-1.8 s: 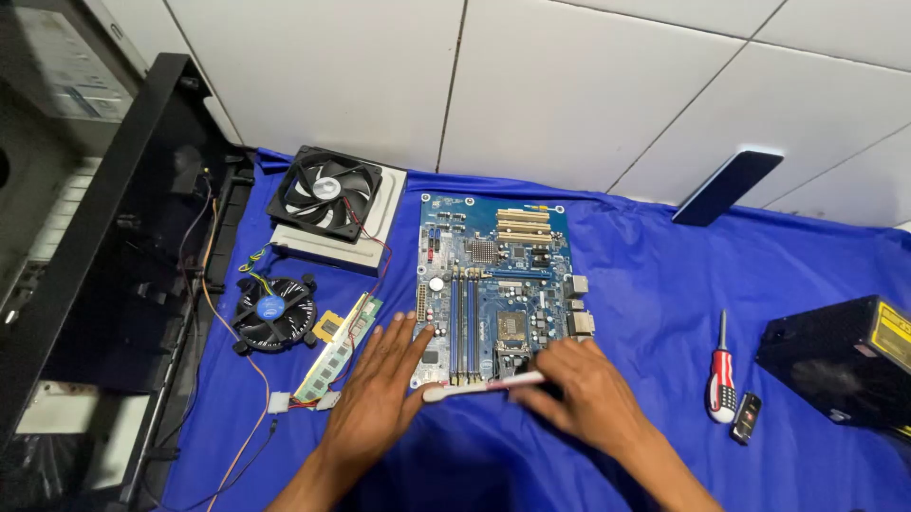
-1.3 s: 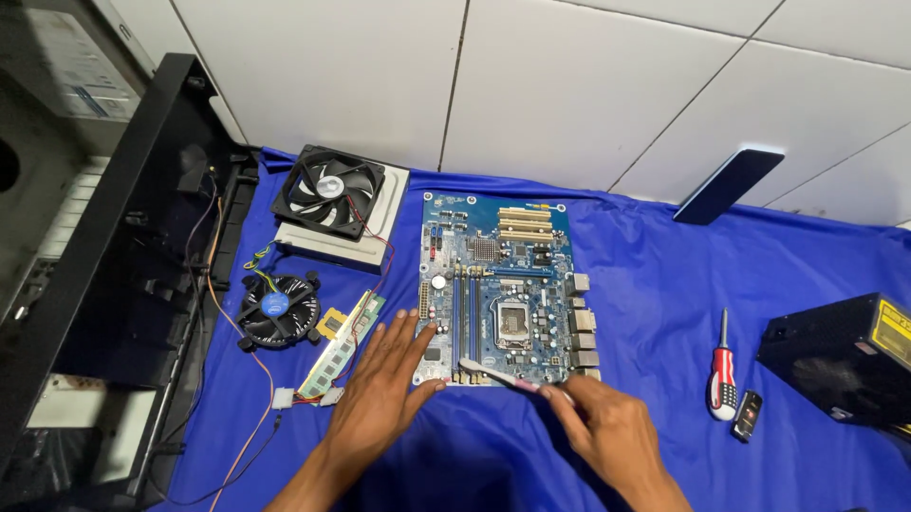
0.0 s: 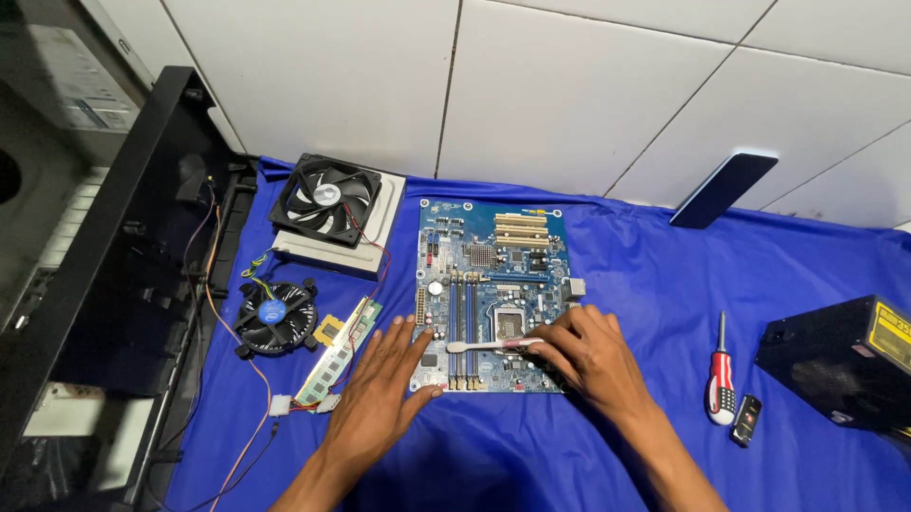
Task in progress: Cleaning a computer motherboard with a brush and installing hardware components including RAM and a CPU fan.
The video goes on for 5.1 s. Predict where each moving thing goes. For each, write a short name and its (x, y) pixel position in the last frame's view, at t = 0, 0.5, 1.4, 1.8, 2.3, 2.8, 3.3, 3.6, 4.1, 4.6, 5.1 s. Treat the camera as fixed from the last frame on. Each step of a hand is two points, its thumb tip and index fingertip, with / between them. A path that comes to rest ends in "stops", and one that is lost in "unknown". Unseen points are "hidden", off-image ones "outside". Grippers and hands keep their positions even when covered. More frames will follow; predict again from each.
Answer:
white and pink toothbrush: (507, 344) (510, 338) (512, 359) (508, 368) (509, 365) (516, 360) (516, 351) (513, 337) (507, 315) (501, 328) (511, 334)
right hand: (532, 349)/(529, 332) (536, 346)/(529, 330) (541, 355)/(544, 356) (537, 354)/(560, 372) (543, 351)/(558, 366) (552, 345)/(565, 358) (549, 343)/(560, 347) (544, 336)/(550, 331) (537, 336)/(528, 309) (539, 340)/(526, 326) (534, 339)/(537, 335)

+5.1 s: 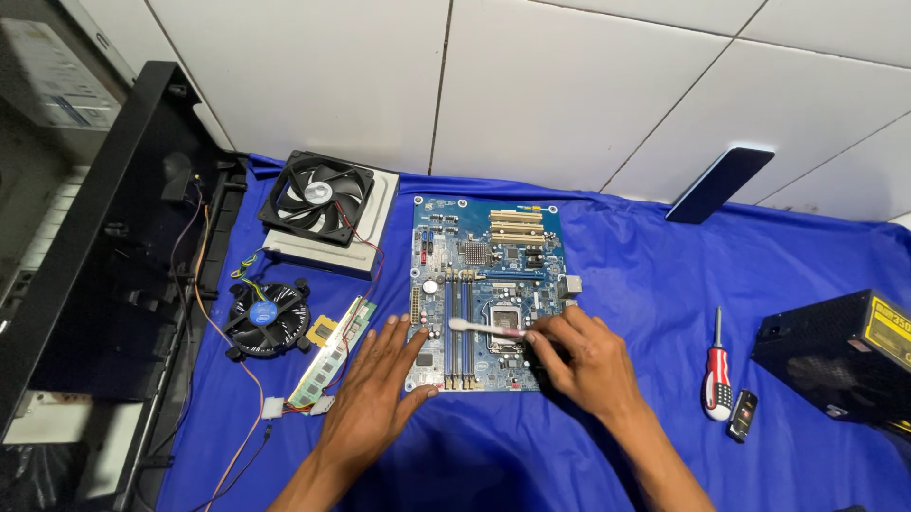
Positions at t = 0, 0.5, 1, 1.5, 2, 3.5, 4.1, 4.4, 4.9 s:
white and pink toothbrush: (508, 331) (513, 315) (504, 293) (505, 388) (511, 380) (509, 290) (536, 287) (515, 301) (530, 387)
right hand: (531, 337)/(533, 333) (536, 328)/(535, 313) (525, 300)/(518, 286) (529, 406)/(526, 397) (551, 394)/(529, 373) (540, 296)/(525, 281) (565, 289)/(548, 283) (545, 318)/(527, 297) (560, 404)/(537, 383)

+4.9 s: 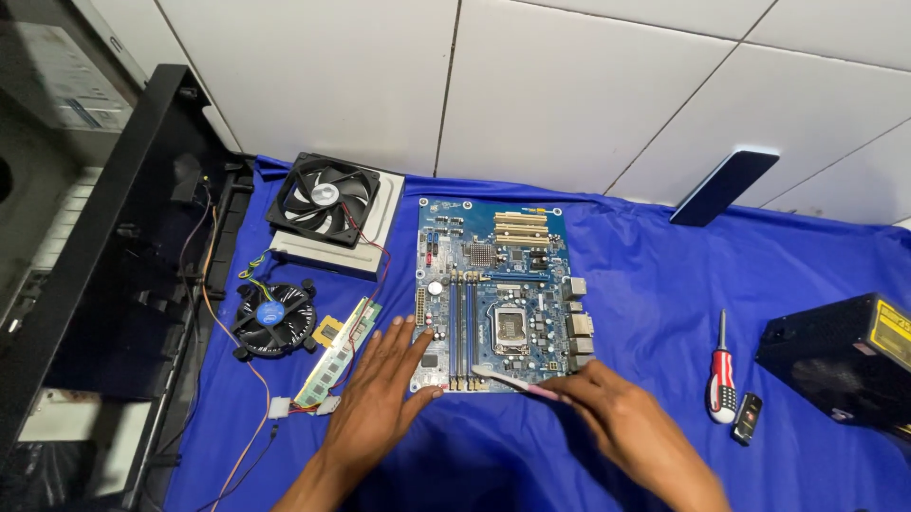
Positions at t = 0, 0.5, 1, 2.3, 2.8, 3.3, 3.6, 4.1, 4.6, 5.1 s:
white and pink toothbrush: (531, 388) (534, 378) (521, 327) (525, 257) (527, 253) (534, 250) (528, 257) (527, 255) (529, 255) (527, 264)
right hand: (561, 405)/(538, 384) (572, 387)/(535, 373) (566, 332)/(528, 319) (558, 263)/(541, 246) (559, 263)/(540, 247) (572, 258)/(550, 240) (554, 265)/(539, 251) (556, 270)/(534, 251) (561, 274)/(544, 251) (554, 275)/(534, 258)

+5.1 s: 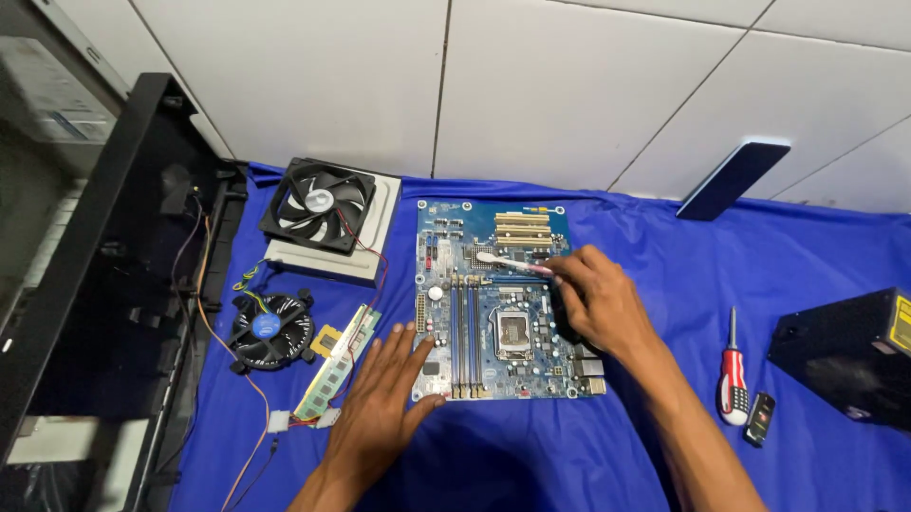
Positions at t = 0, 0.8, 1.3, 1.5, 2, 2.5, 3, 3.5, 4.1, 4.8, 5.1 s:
white and pink toothbrush: (531, 269) (502, 285) (481, 307) (509, 300) (450, 369) (430, 336) (426, 383) (413, 388) (434, 402) (424, 329) (426, 285)
left hand: (440, 396)/(428, 339) (441, 396)/(429, 340) (442, 400)/(429, 342) (442, 398)/(429, 340) (467, 387)/(472, 385) (422, 350)/(421, 340) (412, 386)/(416, 392) (400, 394)/(398, 396) (426, 410)/(431, 410) (412, 341)/(411, 338) (410, 299)/(416, 293)
right hand: (559, 279)/(539, 262) (533, 297)/(518, 281) (523, 322)/(495, 302) (550, 322)/(523, 296) (471, 458)/(471, 424) (538, 400)/(547, 335) (543, 398)/(558, 318) stops

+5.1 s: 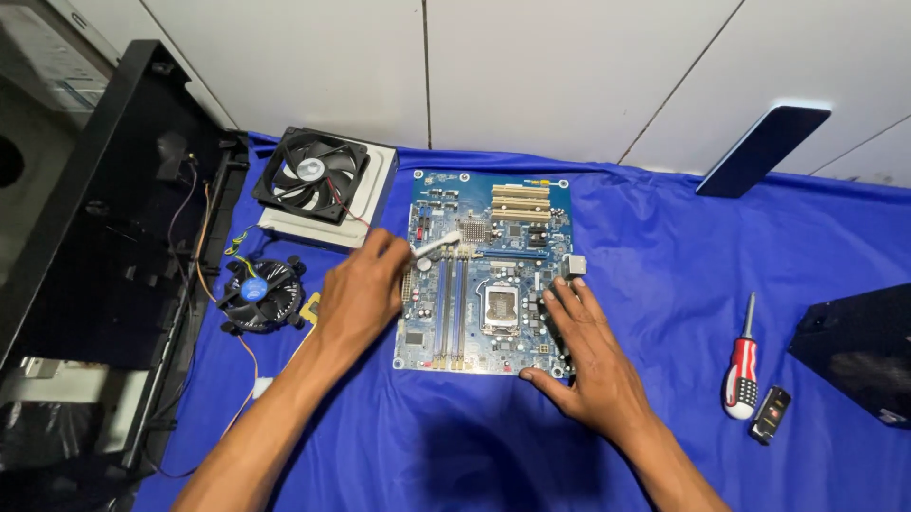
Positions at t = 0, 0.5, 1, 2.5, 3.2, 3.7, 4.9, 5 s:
white and pink toothbrush: (413, 256) (431, 247) (427, 238) (438, 248) (444, 238) (437, 239) (448, 235) (448, 237)
left hand: (396, 269)/(402, 263) (419, 256)/(424, 253) (417, 249)/(420, 244) (425, 263)/(428, 259) (429, 252)/(434, 248) (425, 251)/(426, 247) (440, 243)/(442, 245) (440, 246)/(442, 247)

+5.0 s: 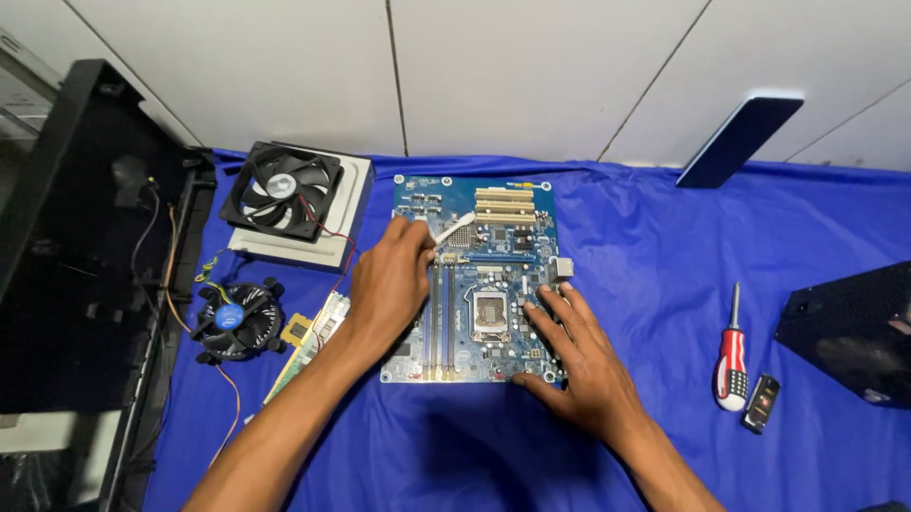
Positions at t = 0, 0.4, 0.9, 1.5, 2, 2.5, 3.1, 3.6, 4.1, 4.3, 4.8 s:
white and pink toothbrush: (433, 243) (432, 242) (430, 246) (416, 270) (408, 281) (396, 289) (395, 371) (396, 376) (398, 291) (406, 307) (419, 268)
left hand: (425, 253)/(427, 254) (424, 251)/(424, 253) (422, 255)/(422, 257) (405, 284)/(402, 284) (397, 297)/(394, 296) (387, 300)/(386, 300) (389, 377)/(385, 378) (391, 386)/(388, 388) (378, 338)/(389, 297) (403, 320)/(393, 315) (412, 278)/(407, 277)

